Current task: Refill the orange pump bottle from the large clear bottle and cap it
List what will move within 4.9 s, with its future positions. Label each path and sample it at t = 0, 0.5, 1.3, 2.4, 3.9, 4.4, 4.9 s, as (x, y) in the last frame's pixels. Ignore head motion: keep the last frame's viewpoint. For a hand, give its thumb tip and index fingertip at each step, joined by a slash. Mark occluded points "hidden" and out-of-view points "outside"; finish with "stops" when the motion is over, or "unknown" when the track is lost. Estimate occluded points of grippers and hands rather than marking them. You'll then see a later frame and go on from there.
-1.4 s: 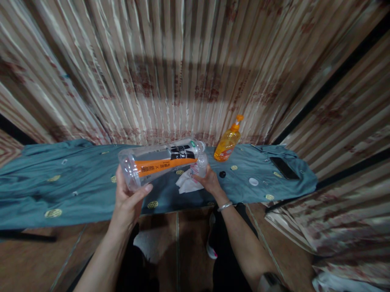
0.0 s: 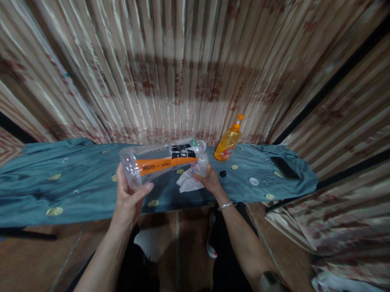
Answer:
left hand: (155, 181)/(133, 158) (155, 181)/(133, 157) (155, 181)/(133, 156) (154, 179)/(135, 161) (150, 173)/(135, 157) (154, 173)/(134, 153) (155, 173)/(132, 155)

